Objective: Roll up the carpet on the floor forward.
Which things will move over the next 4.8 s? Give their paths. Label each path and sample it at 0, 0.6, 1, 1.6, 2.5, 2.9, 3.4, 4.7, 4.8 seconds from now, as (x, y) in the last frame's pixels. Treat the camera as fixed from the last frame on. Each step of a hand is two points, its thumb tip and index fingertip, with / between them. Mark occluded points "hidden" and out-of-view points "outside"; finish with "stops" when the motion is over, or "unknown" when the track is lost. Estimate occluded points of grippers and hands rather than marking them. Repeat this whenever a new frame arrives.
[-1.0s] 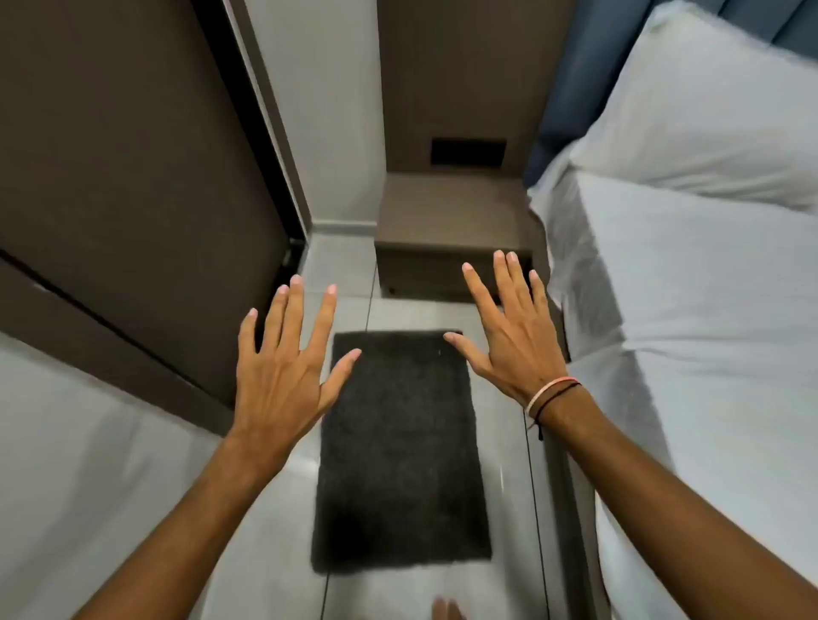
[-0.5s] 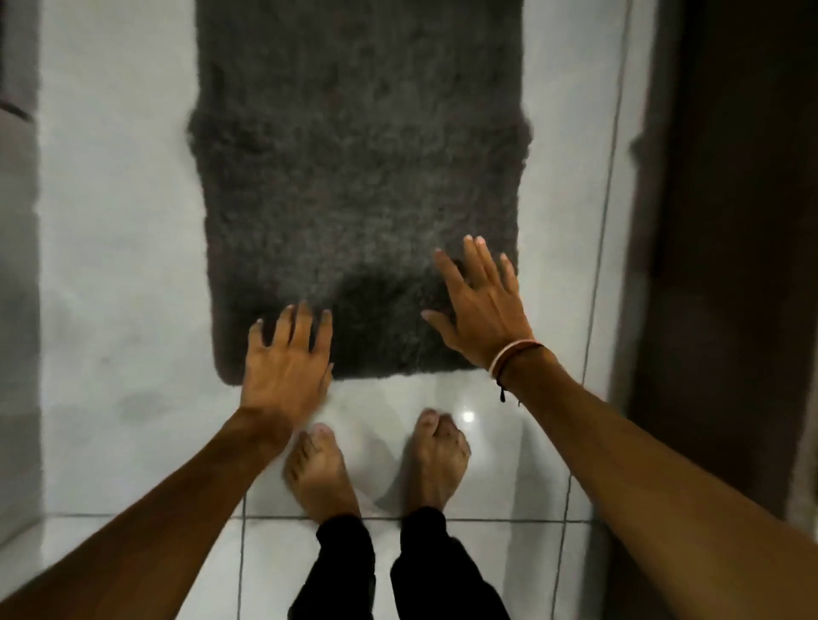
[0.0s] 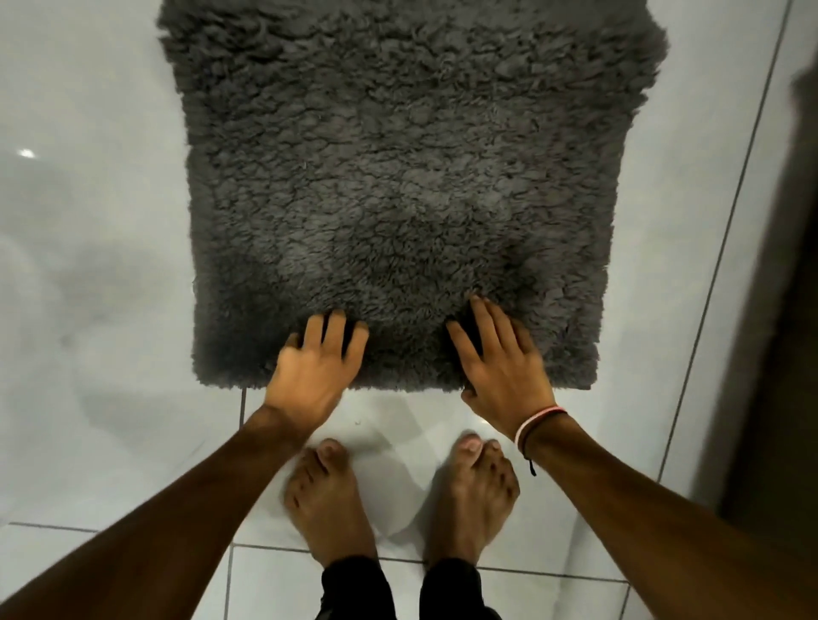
gray shaggy carpet with cream backing: (406, 128) (421, 48) (409, 60) (405, 157) (390, 186) (393, 229) (396, 213) (387, 302) (385, 337)
left hand: (312, 396)/(335, 344) (329, 332)/(310, 267) (293, 356)/(324, 301) (308, 313)/(326, 234) (321, 352)/(339, 266) (315, 400)/(336, 329) (291, 362)/(328, 274) (305, 388)/(331, 303) (299, 391)/(334, 312)
right hand: (473, 400)/(464, 332) (458, 303)/(491, 269) (481, 346)/(475, 319) (478, 306)/(479, 244) (481, 335)/(485, 261) (460, 403)/(460, 344) (450, 371)/(461, 291) (447, 352)/(437, 285) (445, 375)/(430, 303)

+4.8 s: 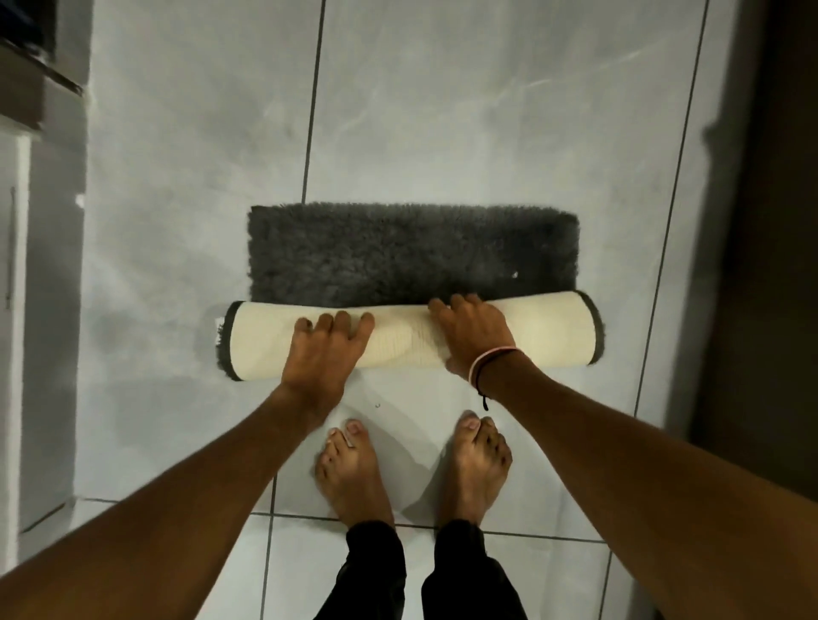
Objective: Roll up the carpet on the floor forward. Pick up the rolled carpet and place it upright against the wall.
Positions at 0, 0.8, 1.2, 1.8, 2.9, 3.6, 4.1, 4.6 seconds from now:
gray shaggy carpet with cream backing: (410, 311) (414, 249) (422, 353) hidden hidden hidden outside outside
left hand: (336, 370)/(362, 309) (345, 279)/(360, 218) (363, 398)/(355, 328) unknown
right hand: (449, 355)/(435, 301) (460, 285)/(444, 222) (470, 341)/(562, 237) unknown

